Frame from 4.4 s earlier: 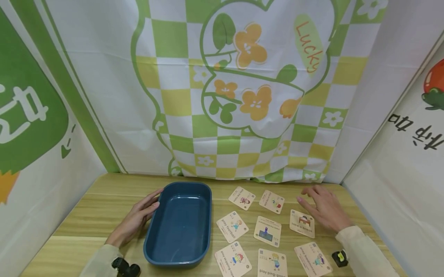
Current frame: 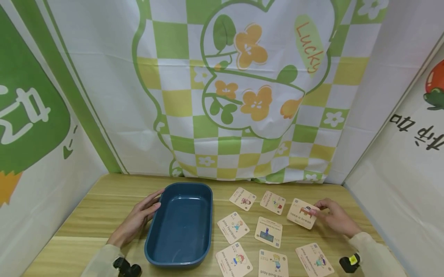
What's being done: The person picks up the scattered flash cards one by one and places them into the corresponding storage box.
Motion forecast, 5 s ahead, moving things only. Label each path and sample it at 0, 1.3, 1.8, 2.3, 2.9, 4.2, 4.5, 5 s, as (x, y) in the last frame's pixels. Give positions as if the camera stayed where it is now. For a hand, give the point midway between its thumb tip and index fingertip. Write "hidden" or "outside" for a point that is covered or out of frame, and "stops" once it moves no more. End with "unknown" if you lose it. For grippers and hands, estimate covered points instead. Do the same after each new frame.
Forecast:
"take a break" flash card with desk picture: (303, 214) (272, 206) (259, 206) (249, 204) (239, 205) (214, 206) (207, 208) (198, 213)
right hand: (302, 209) (272, 203) (261, 203) (251, 201) (242, 200) (219, 200) (211, 201) (202, 206)

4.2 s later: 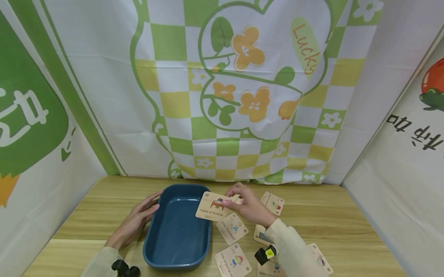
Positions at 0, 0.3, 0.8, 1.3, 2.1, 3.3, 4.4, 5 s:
"take a break" flash card with desk picture: (213, 207) (206, 209) (196, 214) (195, 220) (190, 232) stops
right hand: (217, 201) (209, 202) (201, 207) (199, 213) (197, 219) (213, 217) (256, 221) (279, 229)

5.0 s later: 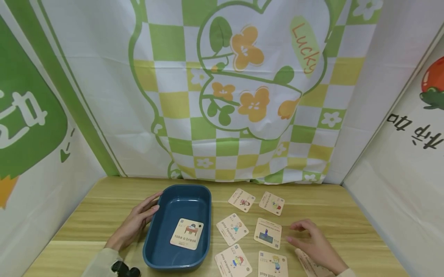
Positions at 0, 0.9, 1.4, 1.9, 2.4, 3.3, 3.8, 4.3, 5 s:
"play badminton" flash card: (310, 265) (310, 265) (310, 265) (312, 258) (311, 257) (311, 254) (311, 245) (308, 242) (292, 228)
right hand: (279, 229) (301, 246) (306, 252) (304, 251) (305, 251) (308, 241) (306, 235) (302, 231) (287, 219)

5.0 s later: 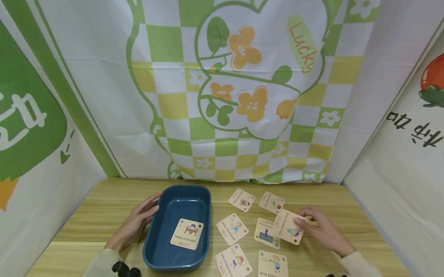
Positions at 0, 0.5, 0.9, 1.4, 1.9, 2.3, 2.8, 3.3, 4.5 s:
"play badminton" flash card: (289, 227) (273, 223) (261, 221) (247, 218) (236, 214) (225, 210) (211, 209) (199, 211) (195, 223)
right hand: (286, 218) (270, 214) (259, 212) (246, 208) (236, 205) (226, 201) (212, 199) (201, 200) (193, 214)

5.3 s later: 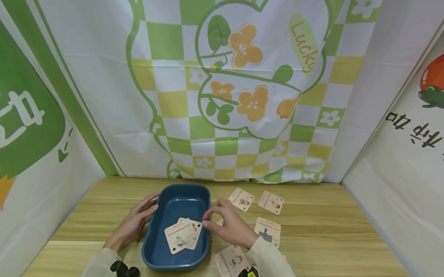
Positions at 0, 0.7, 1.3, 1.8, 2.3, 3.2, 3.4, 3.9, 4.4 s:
right hand: (197, 220) (221, 226) (241, 232) (253, 236) (260, 248) (267, 261) stops

